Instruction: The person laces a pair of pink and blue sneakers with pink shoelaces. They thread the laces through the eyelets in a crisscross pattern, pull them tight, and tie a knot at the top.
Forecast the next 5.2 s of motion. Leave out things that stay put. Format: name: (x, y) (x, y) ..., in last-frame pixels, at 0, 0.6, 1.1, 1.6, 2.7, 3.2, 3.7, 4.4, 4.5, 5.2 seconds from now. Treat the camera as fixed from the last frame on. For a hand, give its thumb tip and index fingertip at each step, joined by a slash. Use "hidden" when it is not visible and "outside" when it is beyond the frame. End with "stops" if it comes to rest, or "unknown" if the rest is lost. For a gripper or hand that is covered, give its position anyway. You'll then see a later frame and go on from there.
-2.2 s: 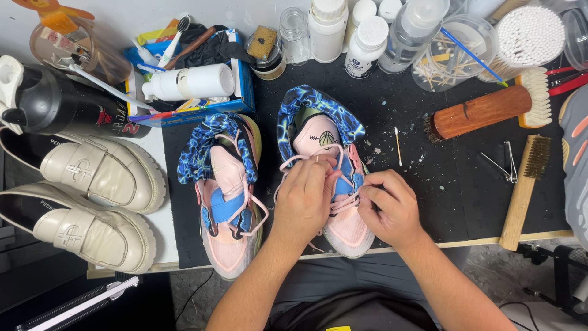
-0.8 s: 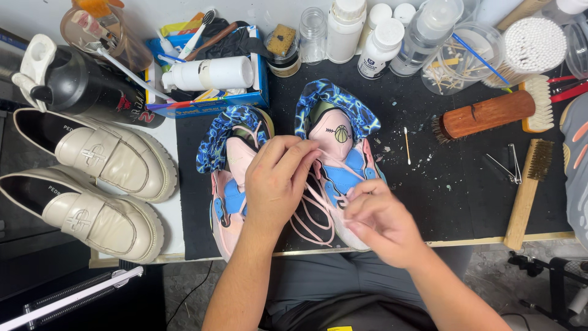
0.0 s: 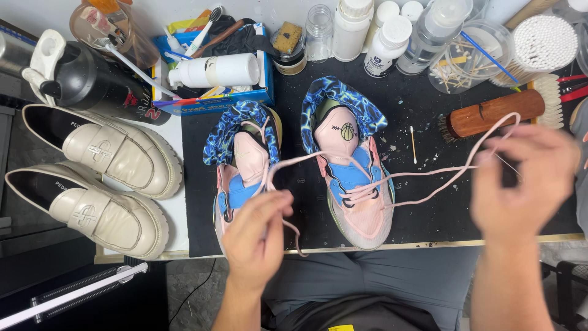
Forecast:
pink shoelace: (369, 188) (357, 199) (377, 199) (369, 193) (347, 194) (343, 193) (342, 199) (339, 198) (341, 197) (363, 190)
pink and blue sneaker with basketball logo: (350, 165) (350, 165) (350, 165) (354, 170) (348, 171) (341, 167) (340, 167) (338, 167) (341, 166) (350, 165)
left hand: (279, 207)/(287, 198) (316, 259)/(314, 241) (193, 246)/(210, 209) (325, 190)/(328, 190) (329, 193)/(318, 190) (323, 199)/(333, 184) (329, 197)/(326, 187) (328, 194)/(323, 187) (331, 195)/(326, 188) (332, 204)/(332, 182)
right hand: (477, 161)/(490, 153) (363, 225)/(357, 215) outside/(567, 201) (400, 211)/(401, 201) (343, 206)/(342, 195) (338, 204)/(337, 195) (343, 200)/(342, 194) (335, 192)/(334, 182) (336, 192)/(336, 183) (389, 161)/(386, 158)

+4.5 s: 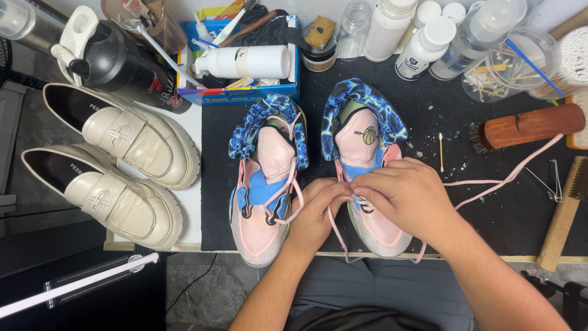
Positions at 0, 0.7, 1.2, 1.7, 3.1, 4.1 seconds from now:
pink shoelace: (362, 199) (385, 194) (392, 190) (393, 187) stops
left hand: (352, 197)/(347, 189) (351, 205)/(354, 183) (395, 219)/(359, 183) (381, 216)/(357, 183) (373, 203)/(357, 183) (360, 195)/(360, 186)
right hand: (358, 193)/(358, 184) (414, 165)/(411, 162) (461, 146)/(455, 147) outside (519, 142)/(527, 140) (397, 177)/(402, 165)

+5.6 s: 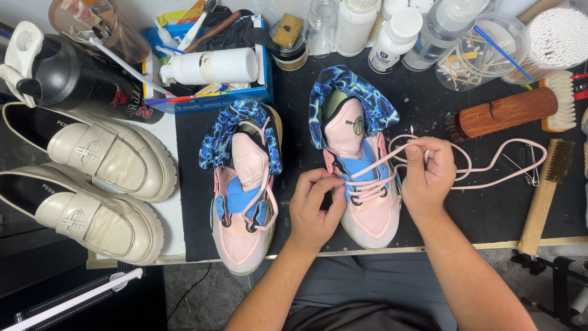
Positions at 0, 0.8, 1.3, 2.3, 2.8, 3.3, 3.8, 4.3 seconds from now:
pink shoelace: (377, 181) (379, 179) (369, 185) (368, 187) (381, 179) (377, 183) (387, 172) (361, 188)
left hand: (343, 188)/(337, 179) (357, 197)/(351, 174) (197, 187)/(180, 177) (342, 196)/(342, 184) (364, 180)/(366, 167) (367, 179)/(367, 171) (367, 180)/(368, 176) (346, 184)/(348, 178)
right hand: (409, 148)/(415, 146) (408, 178)/(416, 172) (451, 187)/(450, 180) (400, 181)/(400, 171) (388, 172)/(390, 163) (383, 173)/(385, 167) (382, 179)/(382, 159) (373, 181)/(370, 169)

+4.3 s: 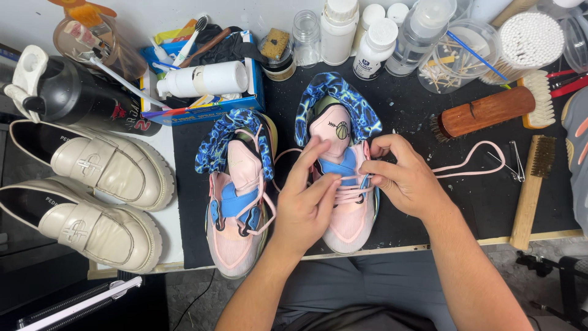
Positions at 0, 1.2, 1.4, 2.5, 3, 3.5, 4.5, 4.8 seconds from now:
pink shoelace: (354, 188) (365, 196) (367, 192) (313, 185) (305, 185) (307, 186) (327, 196) (330, 191)
left hand: (337, 184)/(339, 178) (359, 194)/(351, 164) (365, 176)/(354, 151) (124, 200)/(119, 196) (81, 187)/(86, 185) (61, 214)/(46, 217) (332, 203)/(324, 185) (315, 184)/(313, 174)
right hand: (365, 182)/(362, 170) (362, 174)/(361, 166) (364, 172)/(363, 163) (374, 180)/(363, 169) (370, 176)/(361, 168) (364, 181)/(358, 167) (343, 212)/(339, 204) (348, 210)/(356, 196)

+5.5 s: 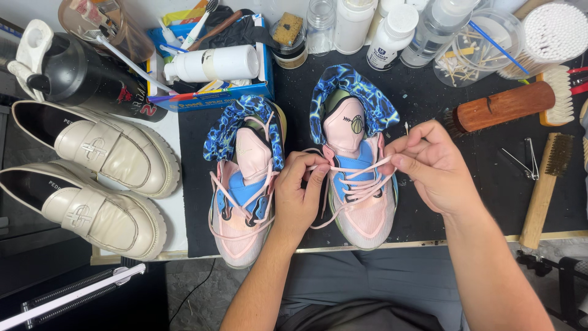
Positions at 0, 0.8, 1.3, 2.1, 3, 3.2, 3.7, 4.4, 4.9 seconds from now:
pink shoelace: (354, 180) (363, 180) (362, 182) (362, 184) (361, 199) (356, 200) (325, 196) (341, 186) (322, 183)
left hand: (326, 166)/(323, 162) (325, 169)/(322, 168) (320, 184)/(317, 181) (192, 208)/(199, 194) (335, 214)/(328, 195) (333, 203)/(328, 188) (321, 180)/(318, 170) (327, 172)/(316, 176) (328, 169)/(317, 165)
right hand: (399, 161)/(410, 145) (453, 131)/(473, 128) (528, 119)/(531, 123) (434, 176)/(427, 170) (336, 205)/(343, 190) (324, 205)/(343, 192) (340, 189)/(345, 183) (338, 179)/(341, 168) (339, 179)/(340, 169)

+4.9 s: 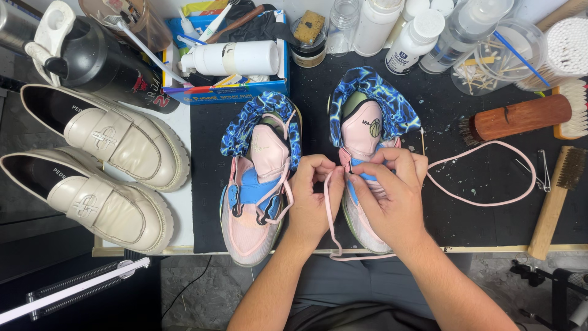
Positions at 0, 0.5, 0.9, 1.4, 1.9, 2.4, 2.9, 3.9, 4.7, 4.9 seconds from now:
pink shoelace: (335, 184) (336, 179) (356, 185) (363, 190) (374, 186) (382, 182) (400, 178) (385, 187) (395, 178) (400, 180)
pink and blue sneaker with basketball logo: (370, 161) (370, 162) (371, 162) (371, 163) (372, 164) (372, 162) (380, 161) stops
left hand: (342, 170)/(331, 165) (339, 166)/(335, 160) (342, 166)/(339, 150) (347, 168)/(352, 154) (374, 206)/(351, 156) (382, 239)/(346, 147) (416, 250)/(374, 161) (365, 188)/(365, 167) (358, 176)/(363, 166) (367, 180)/(368, 171)
right hand: (353, 181)/(355, 170) (353, 187)/(348, 173) (360, 173)/(354, 159) (357, 176)/(354, 164) (392, 156)/(397, 152) (513, 133)/(513, 139) (477, 159)/(486, 155) (400, 180)/(404, 166) (539, 149)/(542, 157) (452, 165)/(466, 142)

